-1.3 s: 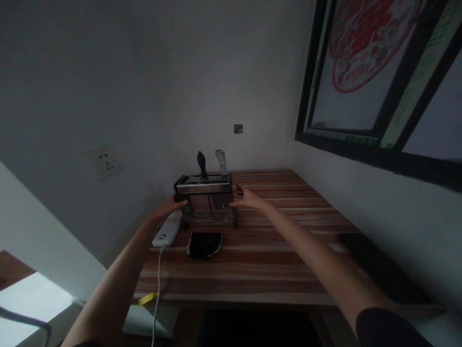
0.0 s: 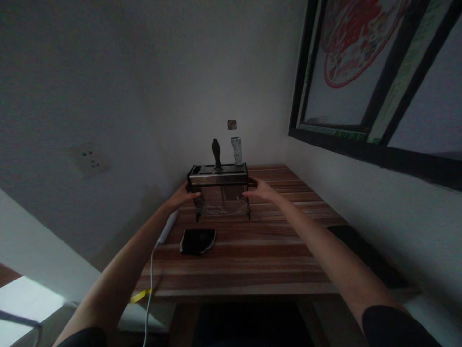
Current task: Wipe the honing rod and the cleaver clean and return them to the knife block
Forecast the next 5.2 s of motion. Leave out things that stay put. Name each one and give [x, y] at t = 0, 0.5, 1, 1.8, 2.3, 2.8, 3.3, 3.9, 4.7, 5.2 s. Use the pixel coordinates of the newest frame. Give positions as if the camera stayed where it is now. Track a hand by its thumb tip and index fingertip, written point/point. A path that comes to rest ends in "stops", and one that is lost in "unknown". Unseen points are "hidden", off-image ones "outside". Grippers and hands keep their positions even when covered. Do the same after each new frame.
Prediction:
steel knife block with black frame: [219, 191] [243, 192] [246, 195] stops
black-handled honing rod: [218, 163] [239, 163] [244, 166] stops
black cloth with white edges: [198, 241] [198, 241] [198, 241] [198, 241] [198, 241] [198, 241] [198, 241] [198, 241] [206, 244] [245, 242]
left hand: [201, 193]/[200, 181] [224, 195]/[220, 184] [228, 199]/[223, 185] [227, 198]/[224, 186] [227, 199]/[224, 186] [225, 201]/[223, 185] [219, 210]/[218, 188] unknown
right hand: [243, 195]/[240, 179] [267, 193]/[263, 178] [270, 199]/[265, 183] [270, 200]/[265, 185] [270, 201]/[264, 185] [270, 200]/[264, 186] [272, 203]/[268, 185] [263, 225]/[269, 230] [219, 240]/[219, 232] [254, 231]/[254, 225]

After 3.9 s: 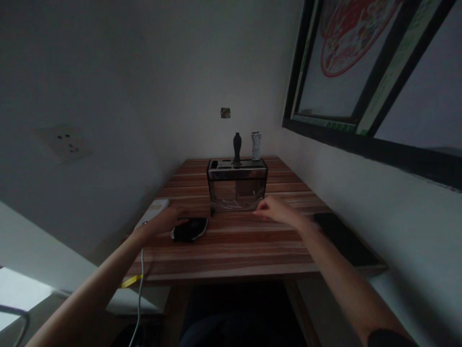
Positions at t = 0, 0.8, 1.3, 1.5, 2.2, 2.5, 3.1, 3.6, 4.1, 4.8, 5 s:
black cloth with white edges: [190, 228] [197, 233] [235, 230] [239, 232] stops
right hand: [253, 213]/[259, 218] [211, 228]/[211, 221] [245, 220]/[245, 214] [251, 223]/[250, 216] [253, 226]/[251, 220] [254, 222]/[254, 218] [275, 194]/[273, 203] [270, 199]/[271, 208] stops

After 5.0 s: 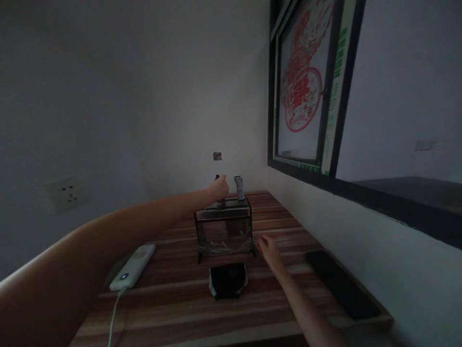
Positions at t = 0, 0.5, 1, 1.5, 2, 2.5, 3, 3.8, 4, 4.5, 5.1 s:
black-handled honing rod: [221, 200] [216, 177] [217, 168] [215, 158] [231, 211] [201, 241] [205, 268] [218, 270] [229, 273] [224, 269] [229, 274]
black cloth with white edges: [228, 280] [228, 280] [228, 280] [228, 280] [228, 280] [228, 280] [229, 282] [231, 284] [233, 281] [225, 282] [218, 290]
left hand: [234, 194]/[234, 190] [213, 160]/[212, 167] [214, 144]/[211, 151] [207, 133]/[203, 140] [199, 214]/[202, 213] [206, 285]/[209, 288] [212, 315]/[213, 330] [219, 326]/[218, 342] [226, 331]/[227, 344] [225, 325]/outside [226, 335]/outside
right hand: [258, 236]/[259, 247] [256, 237]/[258, 248] [253, 243]/[254, 252] [250, 250]/[255, 253] [250, 247]/[255, 253] [242, 264]/[245, 267] [233, 277]/[232, 266] [235, 283]/[239, 270] [238, 277]/[243, 270] [257, 273]/[234, 271] [232, 304]/[231, 276]

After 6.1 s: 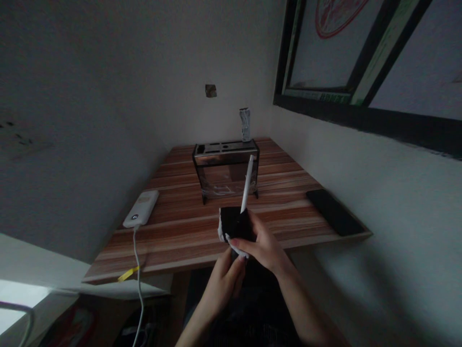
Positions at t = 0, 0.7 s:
left hand: [244, 254]/[243, 260] [246, 255]/[247, 250]
right hand: [230, 241]/[233, 211] [236, 229]/[239, 215]

